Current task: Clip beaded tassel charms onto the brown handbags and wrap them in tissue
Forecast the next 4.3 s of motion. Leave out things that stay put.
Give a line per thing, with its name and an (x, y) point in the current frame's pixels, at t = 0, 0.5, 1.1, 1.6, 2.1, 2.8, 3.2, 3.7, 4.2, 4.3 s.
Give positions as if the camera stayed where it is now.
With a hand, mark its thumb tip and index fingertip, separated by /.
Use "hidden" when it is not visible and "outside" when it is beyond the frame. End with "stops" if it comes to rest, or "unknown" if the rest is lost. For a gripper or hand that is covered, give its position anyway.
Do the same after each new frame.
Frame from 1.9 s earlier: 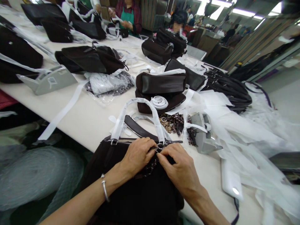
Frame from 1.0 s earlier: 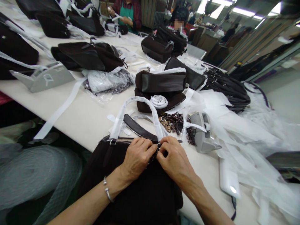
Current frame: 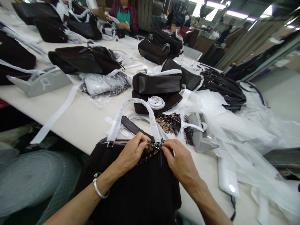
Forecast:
beaded tassel charm: (148, 153) (146, 157) (149, 156) (147, 157) (150, 158) (153, 150) (153, 149) (155, 149) (157, 147) (157, 147)
left hand: (147, 141)/(148, 144) (153, 141)/(153, 140) (152, 146)/(153, 148) (153, 143)/(154, 146) (152, 146)/(152, 149) (153, 142)/(152, 144) (150, 144)/(151, 146) (151, 142)/(152, 145) (153, 142)/(154, 144) (153, 142)/(154, 145)
right hand: (164, 147)/(162, 148) (164, 142)/(161, 146) (162, 145)/(159, 147) (163, 145)/(160, 145) (160, 147)/(160, 149) (158, 143)/(162, 143) (157, 143)/(162, 142) (158, 143)/(161, 142) (160, 140)/(161, 141) (161, 140)/(161, 140)

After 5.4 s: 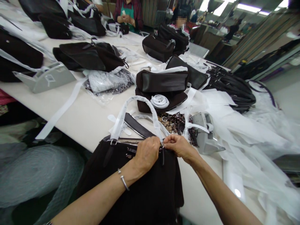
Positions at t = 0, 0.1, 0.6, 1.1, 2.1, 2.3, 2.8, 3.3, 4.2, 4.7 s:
beaded tassel charm: (162, 146) (161, 146) (159, 148) (160, 148) (157, 149) (157, 150) (157, 150) (156, 150) (162, 147) (162, 147)
left hand: (157, 144)/(157, 146) (158, 144)/(157, 146) (158, 144)/(159, 147) (163, 140)/(166, 140) (164, 140)/(166, 142) (164, 140)/(165, 143) (164, 140)/(165, 142) (163, 137)/(161, 140) (162, 140)/(163, 144) (161, 140)/(162, 144)
right hand: (163, 145)/(166, 143) (163, 145)/(166, 143) (164, 143)/(168, 141) (167, 140)/(170, 137) (181, 147)/(179, 147) (177, 155)/(175, 149) (171, 161)/(166, 160) (173, 141)/(171, 136) (166, 140)/(163, 140) (166, 140)/(163, 140)

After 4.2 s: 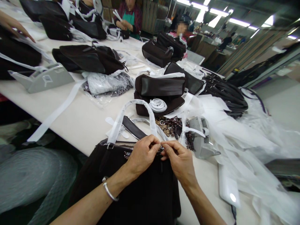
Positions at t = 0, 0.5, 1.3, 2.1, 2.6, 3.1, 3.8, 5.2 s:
beaded tassel charm: (160, 151) (160, 150) (160, 152) (148, 151) (150, 154) (151, 157) (139, 178) (144, 165)
white tissue sheet: hidden hidden hidden hidden (225, 135) (243, 141) outside hidden
left hand: (160, 144)/(161, 148) (160, 143)/(160, 148) (160, 144)/(160, 149) (146, 157)/(148, 144) unknown
right hand: (164, 144)/(161, 144) (164, 144)/(161, 144) (163, 145)/(164, 148) (189, 112)/(185, 113) (231, 136)/(232, 131) (257, 124)/(253, 127) (204, 174)/(192, 169) unknown

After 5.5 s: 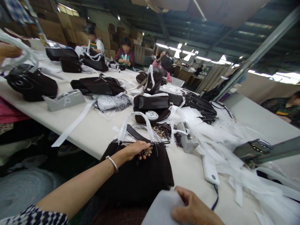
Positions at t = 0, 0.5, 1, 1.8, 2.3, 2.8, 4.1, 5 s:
beaded tassel charm: (147, 152) (141, 141) (145, 148) (141, 155) hidden hidden hidden hidden
white tissue sheet: (162, 209) (133, 189) (129, 169) (134, 162) (136, 168) (139, 172) (135, 167) (134, 167)
left hand: (152, 144)/(150, 151) (150, 141)/(147, 141) (147, 147)/(148, 142) (145, 147)/(140, 139) (144, 152)/(147, 151) (145, 156)/(148, 156) (147, 152)/(147, 149) (147, 149)/(148, 147)
right hand: (175, 215)/(173, 204) (149, 180)/(145, 168) (150, 145)/(147, 147) (148, 144)/(148, 143) (146, 148)/(149, 146) (147, 147)/(150, 147) (149, 152)/(147, 149) (145, 147)/(144, 144)

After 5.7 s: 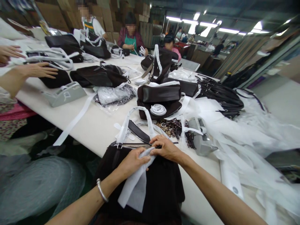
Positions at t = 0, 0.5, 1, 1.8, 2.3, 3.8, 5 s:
white tissue sheet: (136, 182) (135, 179) (136, 181) (136, 182) (136, 181) (131, 184) (124, 183)
left hand: (151, 158)/(150, 156) (151, 156)/(149, 159) (152, 156)/(149, 158) (149, 155)/(148, 157) (147, 154)/(143, 158) (138, 175)/(139, 170) (123, 182)/(128, 176)
right hand: (150, 154)/(150, 151) (170, 141)/(167, 137) (213, 142)/(211, 145) (214, 158)/(214, 161) (147, 152)/(150, 147) (145, 158)/(143, 154) (130, 178)/(134, 165)

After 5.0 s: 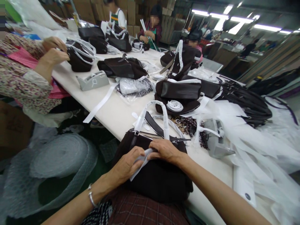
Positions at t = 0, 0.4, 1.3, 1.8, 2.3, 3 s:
white tissue sheet: (142, 162) (148, 160) (152, 157) (150, 160) (149, 159) (144, 160)
left hand: (142, 160)/(146, 156) (144, 162)/(139, 164) (148, 166)/(143, 167) (147, 166)/(143, 165) (147, 168)/(144, 163) (144, 169)/(141, 165)
right hand: (147, 159)/(151, 150) (147, 153)/(153, 151) (239, 141)/(236, 146) (240, 147)/(238, 152) unknown

